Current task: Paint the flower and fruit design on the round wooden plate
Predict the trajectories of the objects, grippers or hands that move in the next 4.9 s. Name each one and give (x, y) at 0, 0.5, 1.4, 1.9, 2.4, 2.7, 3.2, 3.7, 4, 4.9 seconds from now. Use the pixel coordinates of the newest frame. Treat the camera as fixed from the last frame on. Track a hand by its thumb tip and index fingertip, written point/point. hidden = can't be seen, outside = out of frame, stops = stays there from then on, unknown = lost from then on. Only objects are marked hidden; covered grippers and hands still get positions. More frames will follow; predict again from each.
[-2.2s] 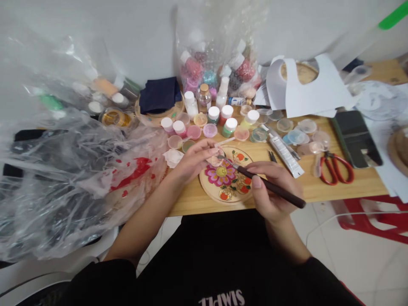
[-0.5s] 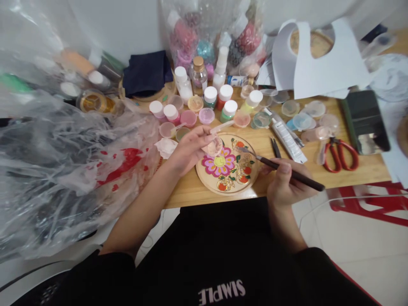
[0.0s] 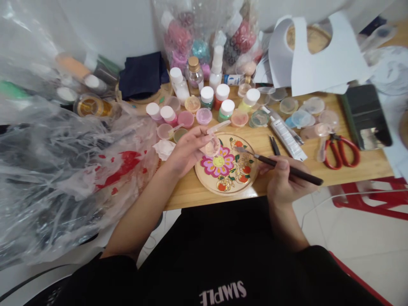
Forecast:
dark-handled palette knife: (277, 164) (277, 164) (277, 164) (278, 165) (279, 165) (279, 165) (277, 164) (284, 164) (294, 160) (276, 155)
right hand: (278, 159)/(269, 158) (278, 158)/(269, 158) (280, 158)/(268, 159) (281, 158)/(269, 159) (281, 158)/(270, 158) (281, 157)/(270, 157) (279, 157)/(267, 158) (292, 157)/(277, 157) (318, 152)/(287, 155) (279, 145)/(272, 153)

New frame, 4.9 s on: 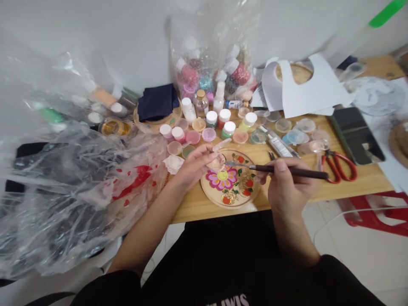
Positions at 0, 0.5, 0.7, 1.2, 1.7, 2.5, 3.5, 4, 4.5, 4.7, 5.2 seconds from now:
dark-handled palette knife: (274, 169) (268, 166) (272, 167) (281, 168) (287, 171) (284, 168) (274, 178) (271, 162) (284, 165) (280, 177) (267, 176)
small lidded cup of peach paint: (215, 162) (216, 162) (216, 162) (216, 162) (216, 163) (215, 167) (208, 159) (207, 166) (209, 161) stops
left hand: (220, 154)/(217, 153) (221, 156)/(217, 154) (221, 156)/(218, 155) (220, 154)/(218, 154) (220, 154)/(218, 155) (219, 159)/(220, 161) (211, 151)/(209, 153) (211, 159)/(212, 161) (212, 154)/(212, 157) stops
right hand: (276, 161)/(271, 167) (269, 156)/(265, 165) (273, 156)/(268, 164) (280, 163)/(276, 163) (290, 168)/(284, 166) (286, 167)/(283, 166) (276, 177)/(273, 175) (275, 160)/(268, 159) (279, 162)/(282, 164) (273, 171)/(277, 174) (257, 174)/(257, 173)

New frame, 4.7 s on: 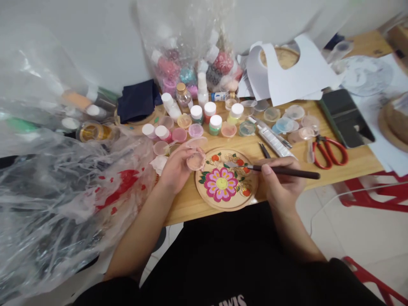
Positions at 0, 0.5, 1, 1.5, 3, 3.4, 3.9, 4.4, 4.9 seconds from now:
dark-handled palette knife: (270, 169) (257, 169) stops
right hand: (261, 163)/(266, 166) (247, 167)/(247, 166) (244, 167)/(244, 167) stops

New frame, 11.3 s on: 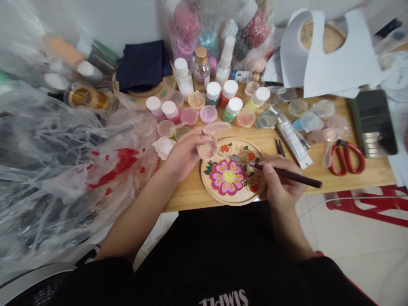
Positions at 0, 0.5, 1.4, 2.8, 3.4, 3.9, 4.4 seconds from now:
dark-handled palette knife: (275, 170) (275, 171) (276, 171) (273, 172) (283, 167) (304, 162) (304, 194)
right hand: (262, 166)/(262, 168) (262, 166)/(261, 169) (263, 166)/(261, 169) (260, 166)/(259, 169) (275, 161)/(272, 163) (310, 161)/(298, 160) (308, 189)/(294, 182)

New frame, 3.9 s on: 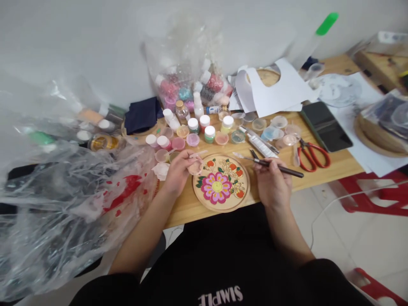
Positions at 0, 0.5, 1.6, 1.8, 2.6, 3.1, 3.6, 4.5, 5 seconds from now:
dark-handled palette knife: (268, 164) (271, 189) (252, 158) (251, 159) (252, 159) (258, 159) (268, 169) (224, 175) (226, 175)
small lidded cup of peach paint: (194, 166) (192, 165) (191, 162) (192, 162) (183, 163) (198, 156) stops
left hand: (197, 159)/(196, 159) (195, 158)/(196, 160) (191, 156)/(193, 155) (192, 158)/(193, 156) (181, 151)/(186, 153) (199, 150)/(200, 149) (199, 152)/(199, 149) stops
right hand: (269, 163)/(265, 163) (271, 184)/(263, 181) (252, 153)/(249, 156) (251, 154)/(249, 156) (253, 157)/(249, 156) (257, 156)/(254, 157) (255, 169)/(258, 164) (215, 175)/(211, 172) (217, 174)/(212, 172)

